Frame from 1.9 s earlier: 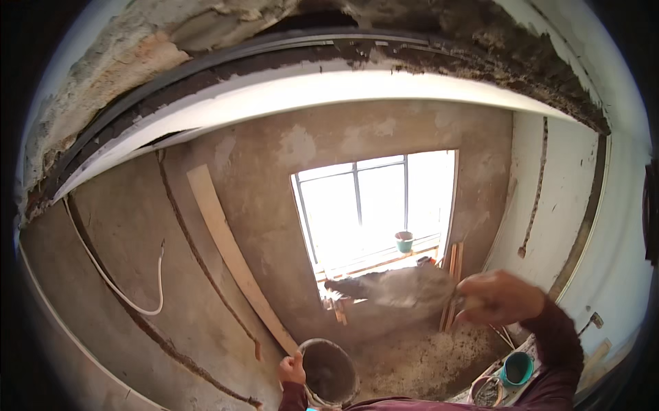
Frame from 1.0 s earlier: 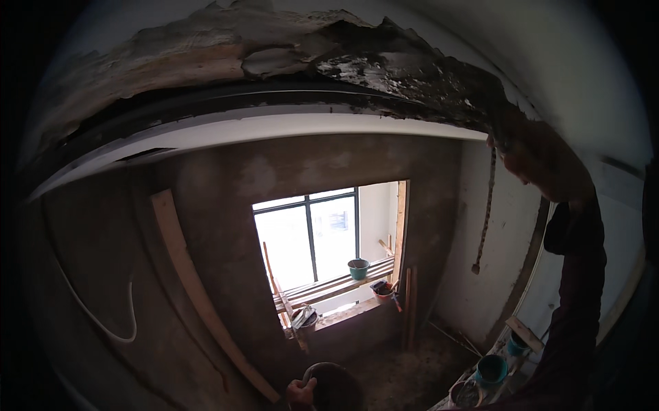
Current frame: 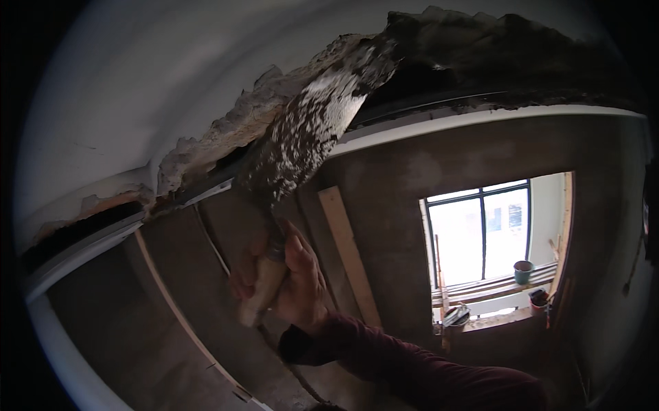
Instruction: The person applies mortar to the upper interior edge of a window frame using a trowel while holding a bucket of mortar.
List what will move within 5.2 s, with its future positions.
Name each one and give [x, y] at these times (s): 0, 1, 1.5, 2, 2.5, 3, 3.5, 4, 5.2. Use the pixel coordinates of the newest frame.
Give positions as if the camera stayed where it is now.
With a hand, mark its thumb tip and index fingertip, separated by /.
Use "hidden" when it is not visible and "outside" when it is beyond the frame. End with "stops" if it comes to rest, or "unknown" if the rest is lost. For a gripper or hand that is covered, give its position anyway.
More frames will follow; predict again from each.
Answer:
metal trowel with wooden handle: [293, 149] [216, 141] [230, 133] [195, 251] [419, 382] [440, 389] [420, 405] [426, 399] [544, 52]
grey mortar bucket: [325, 407] outside [354, 382] [376, 378] [367, 410] [391, 394] [408, 395] [406, 383] [461, 383]
left hand: outside outside outside [341, 400]/[336, 403] [334, 397]/[329, 402] [367, 373]/[358, 381] [393, 373]/[384, 380] [366, 363]/[362, 374] [445, 362]/[441, 361]
right hand: [300, 236]/[253, 246] [225, 209]/[179, 237] [252, 214]/[187, 250] [244, 331]/[222, 368] [448, 399]/[445, 385] [477, 378]/[472, 373] [448, 402]/[442, 396] [465, 409]/[459, 397] unknown

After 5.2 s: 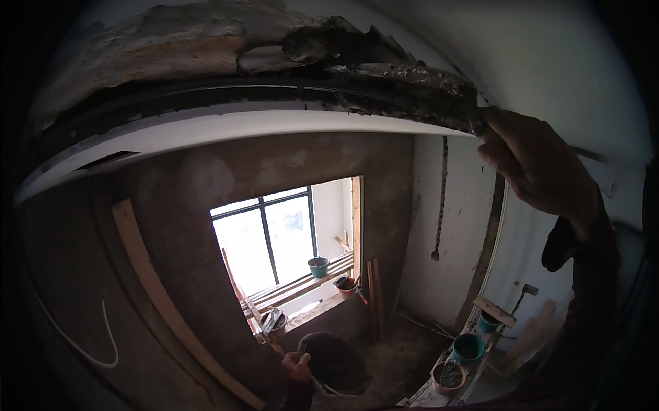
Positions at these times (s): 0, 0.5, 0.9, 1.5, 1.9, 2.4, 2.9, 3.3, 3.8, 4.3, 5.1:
metal trowel with wooden handle: [432, 90] [425, 76] [401, 51] [397, 27] [468, 38] [468, 63] [345, 351] [320, 378] [317, 389] [324, 410] outside
grey mortar bucket: [334, 365] [335, 371] [333, 376] [318, 330] [334, 302] [329, 321] [310, 370] [285, 408] outside outside outside
left hand: [306, 354]/[300, 356] [311, 361]/[303, 363] [307, 366]/[302, 369] [277, 308]/[276, 312] [280, 255]/[283, 258] [287, 280]/[286, 283] [284, 351]/[276, 356] [255, 403]/[248, 410] outside [261, 406]/outside outside
right hand: [487, 153]/[481, 123] [490, 121]/[487, 96] [481, 94]/[465, 61] [472, 44]/[503, 42] [564, 88]/[545, 52] [536, 108]/[529, 77] [377, 368]/[376, 357] [351, 388]/[347, 383] [350, 386]/[342, 380] [334, 382]/[329, 382] [345, 410]/[338, 408]

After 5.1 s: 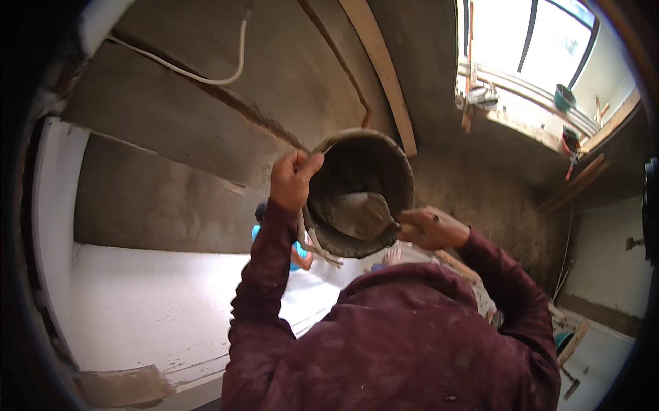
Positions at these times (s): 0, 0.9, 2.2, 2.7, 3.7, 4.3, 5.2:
metal trowel with wooden handle: [366, 216] hidden hidden hidden [448, 201] [441, 210] [494, 207]
grey mortar bucket: [356, 193] [350, 178] [389, 161] [388, 174] [383, 175] [383, 165] [371, 154]
left hand: [320, 158]/[309, 174] [320, 174]/[317, 178] [360, 140]/[358, 139] [362, 152]/[359, 147] [367, 145]/[359, 144] [361, 137]/[353, 139] [339, 126]/[337, 124]

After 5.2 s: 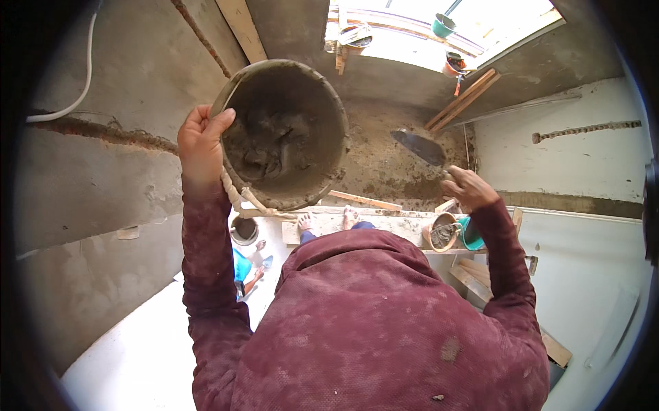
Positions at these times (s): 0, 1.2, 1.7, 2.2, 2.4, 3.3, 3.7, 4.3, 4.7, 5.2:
metal trowel with wooden handle: [425, 151] [311, 164] [308, 190] [336, 165] [406, 136] hidden hidden hidden hidden hidden
grey mortar bucket: [280, 136] [286, 167] [296, 167] [276, 167] [274, 174] [300, 137] [322, 143] [337, 123] [360, 55] hidden
left hand: [228, 111]/[224, 110] [263, 127]/[243, 135] [275, 128]/[257, 142] [219, 153]/[223, 171] [240, 166]/[235, 168] [275, 133]/[268, 130] [294, 133]/[288, 134] [294, 94]/[291, 96] outside unknown
right hand: [443, 186]/[448, 182] [357, 140]/[358, 134] [348, 178]/[344, 170] [385, 194]/[378, 172] [452, 201]/[455, 166] unknown

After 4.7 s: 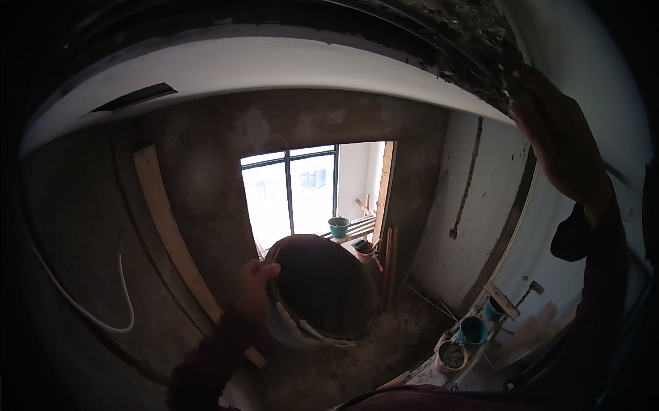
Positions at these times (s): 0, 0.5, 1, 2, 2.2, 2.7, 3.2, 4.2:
metal trowel with wooden handle: [484, 41] [526, 50] [460, 10] [352, 305] [326, 326] [272, 348] [262, 356] [332, 5]
grey mortar bucket: [319, 291] [337, 248] [332, 262] [287, 319] [273, 338] [254, 354] [244, 340] [224, 282]
left hand: [274, 267]/[274, 268] [267, 186]/[274, 194] [278, 203]/[279, 211] [266, 274]/[248, 281] [253, 294]/[235, 306] [233, 318]/[225, 329] [213, 319]/[207, 334] [181, 275]/[178, 275]
right hand: [517, 109]/[519, 99] [561, 129]/[549, 100] [526, 88]/[510, 48] [391, 293]/[386, 286] [355, 298]/[344, 293] [290, 324]/[277, 322] [294, 342]/[281, 336] [407, 87]/[394, 59]

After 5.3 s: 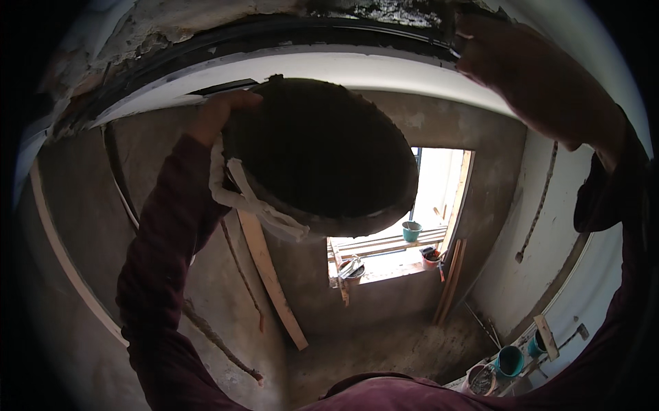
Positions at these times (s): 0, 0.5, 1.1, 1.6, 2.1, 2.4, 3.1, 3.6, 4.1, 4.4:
metal trowel with wooden handle: [412, 14] [466, 34] [504, 46] [490, 15] [395, 259] [356, 298] [347, 322] [357, 350] [368, 356] [361, 371]
grey mortar bucket: [319, 157] [319, 143] [362, 193] [360, 213] [333, 299] [304, 358] [313, 364] [334, 358] [358, 346] [360, 343]
left hand: [245, 97]/[259, 100] [250, 75]/[260, 79] [298, 128]/[307, 131] [311, 165]/[311, 168] [304, 288]/[296, 290] [272, 359]/[265, 365] [276, 369]/[277, 384] [302, 352]/[297, 364] [338, 329]/[329, 337] [332, 333]/[325, 343]
right hand: [470, 67]/[454, 38] [515, 57]/[518, 71] [566, 128]/[560, 84] [566, 90]/[559, 65] [422, 290]/[424, 282] [392, 319]/[391, 315] [389, 333]/[380, 325] [390, 332]/[390, 336] [381, 343]/[384, 347] [379, 353]/[385, 365]

